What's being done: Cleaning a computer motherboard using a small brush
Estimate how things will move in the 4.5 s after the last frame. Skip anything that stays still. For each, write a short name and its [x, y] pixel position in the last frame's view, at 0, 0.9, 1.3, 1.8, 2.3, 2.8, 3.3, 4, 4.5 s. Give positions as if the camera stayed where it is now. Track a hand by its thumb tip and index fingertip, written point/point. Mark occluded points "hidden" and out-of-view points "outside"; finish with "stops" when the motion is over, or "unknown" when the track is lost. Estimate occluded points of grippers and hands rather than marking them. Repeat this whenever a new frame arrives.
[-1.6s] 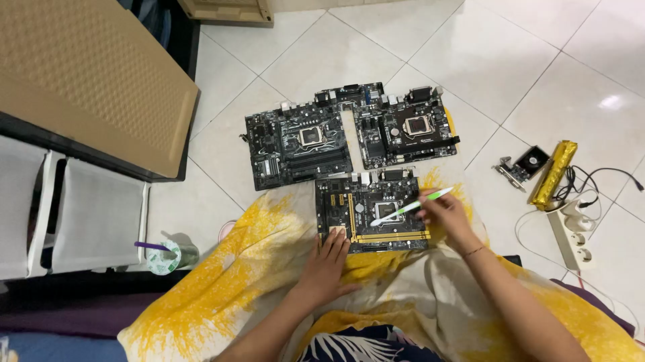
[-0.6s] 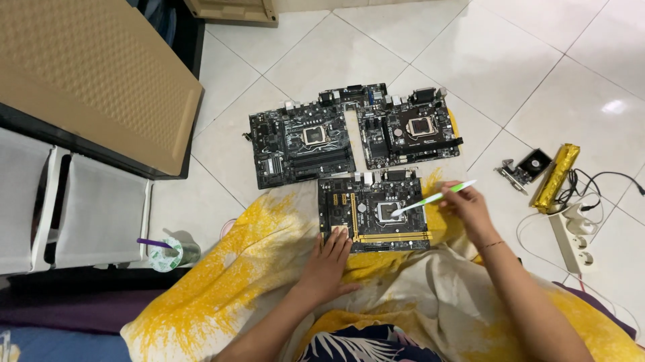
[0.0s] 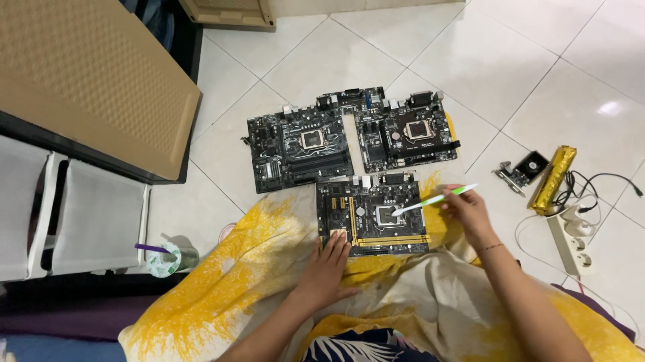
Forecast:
green and white toothbrush: [434, 200] [440, 203] [429, 205] [421, 207] [405, 214] [404, 214] [401, 215] [426, 200] [417, 204]
left hand: [359, 291]/[346, 242] [358, 290]/[347, 242] [359, 290]/[347, 243] [358, 290]/[347, 241] [357, 289]/[347, 241] [358, 289]/[347, 240] [358, 289]/[348, 241] [358, 290]/[347, 242] [287, 233]/[259, 186]
right hand: [448, 192]/[443, 190] [451, 192]/[446, 188] [440, 195]/[436, 192] [434, 197]/[428, 194] [417, 210]/[412, 204] [419, 209]/[412, 204] [413, 212]/[408, 206] [441, 192]/[435, 189] [430, 199]/[426, 194]

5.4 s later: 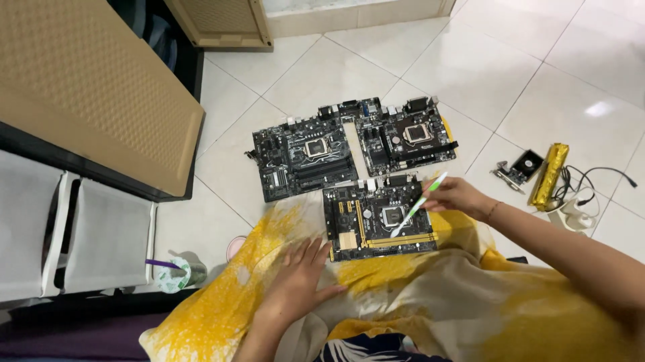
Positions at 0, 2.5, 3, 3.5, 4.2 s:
green and white toothbrush: [419, 204] [446, 188] [442, 190] [442, 189] [438, 180]
right hand: [429, 195]/[423, 193] [452, 179]/[450, 174] [448, 183]/[446, 178] [450, 181]/[447, 175] [443, 173]/[442, 166]

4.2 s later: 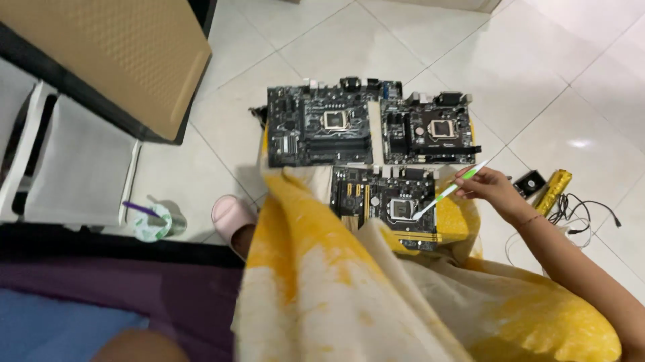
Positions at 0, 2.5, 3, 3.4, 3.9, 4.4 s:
green and white toothbrush: [450, 189] [449, 196] [438, 187] [433, 189] [434, 196] [435, 183]
right hand: [459, 183]/[458, 176] [459, 190]/[457, 183] [451, 181]/[446, 177] [444, 184]/[438, 180] [447, 189]/[442, 187] [445, 175]/[444, 171]

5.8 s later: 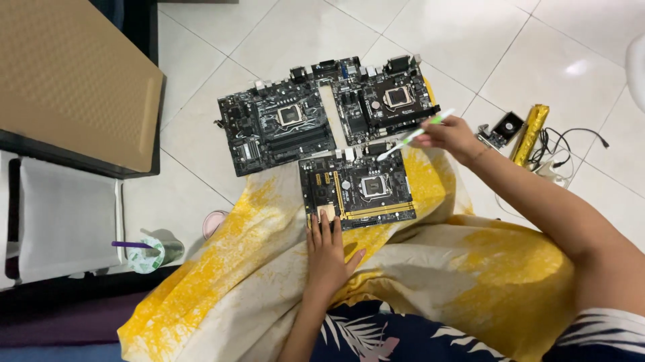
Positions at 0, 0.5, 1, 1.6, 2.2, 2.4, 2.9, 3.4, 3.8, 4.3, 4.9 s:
green and white toothbrush: [415, 135] [407, 145] [406, 154] [414, 160] [411, 171] [387, 178] [395, 170] [392, 168] [410, 160] stops
right hand: [422, 126]/[423, 123] [418, 135]/[418, 133] [416, 144]/[417, 145] [419, 150]/[422, 151] [421, 159]/[416, 161] [400, 168]/[392, 166] [409, 157]/[401, 157] [406, 157]/[399, 157] [423, 150]/[417, 152] [426, 149]/[420, 151] [430, 155]/[422, 155]

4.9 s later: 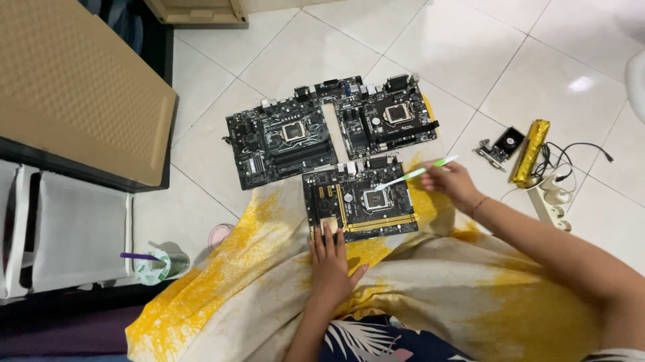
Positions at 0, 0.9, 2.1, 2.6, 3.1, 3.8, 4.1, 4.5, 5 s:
green and white toothbrush: [416, 172] [429, 184] [427, 184] [411, 192] [400, 197] [423, 180] [411, 183] [402, 190] [419, 184]
left hand: [367, 264]/[338, 231] [347, 229]/[309, 208] [338, 224]/[302, 205] stops
right hand: [431, 167]/[424, 166] [442, 183]/[444, 181] [436, 183]/[438, 182] [422, 187]/[424, 188] [410, 191]/[412, 194] [431, 176]/[434, 179] [419, 180]/[423, 181] [412, 186]/[415, 185] [423, 179]/[426, 180]

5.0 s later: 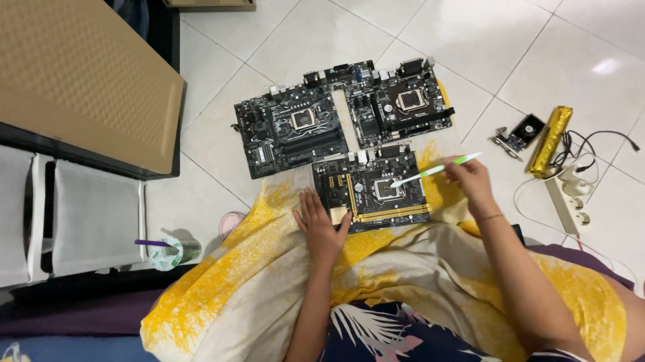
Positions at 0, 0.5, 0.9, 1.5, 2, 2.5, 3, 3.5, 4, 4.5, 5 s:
green and white toothbrush: [435, 170] [441, 172] [437, 169] [420, 178] [420, 177] [412, 183] [409, 184] [406, 185] [408, 184] [410, 184] [414, 180]
right hand: [440, 165]/[443, 166] [447, 167]/[449, 166] [443, 166]/[446, 165] [432, 172]/[433, 174] [429, 170]/[431, 171] [424, 174]/[425, 178] [420, 174]/[422, 178] [418, 177]/[420, 179] [421, 177]/[423, 178] [420, 176]/[423, 177] [425, 173]/[427, 176]

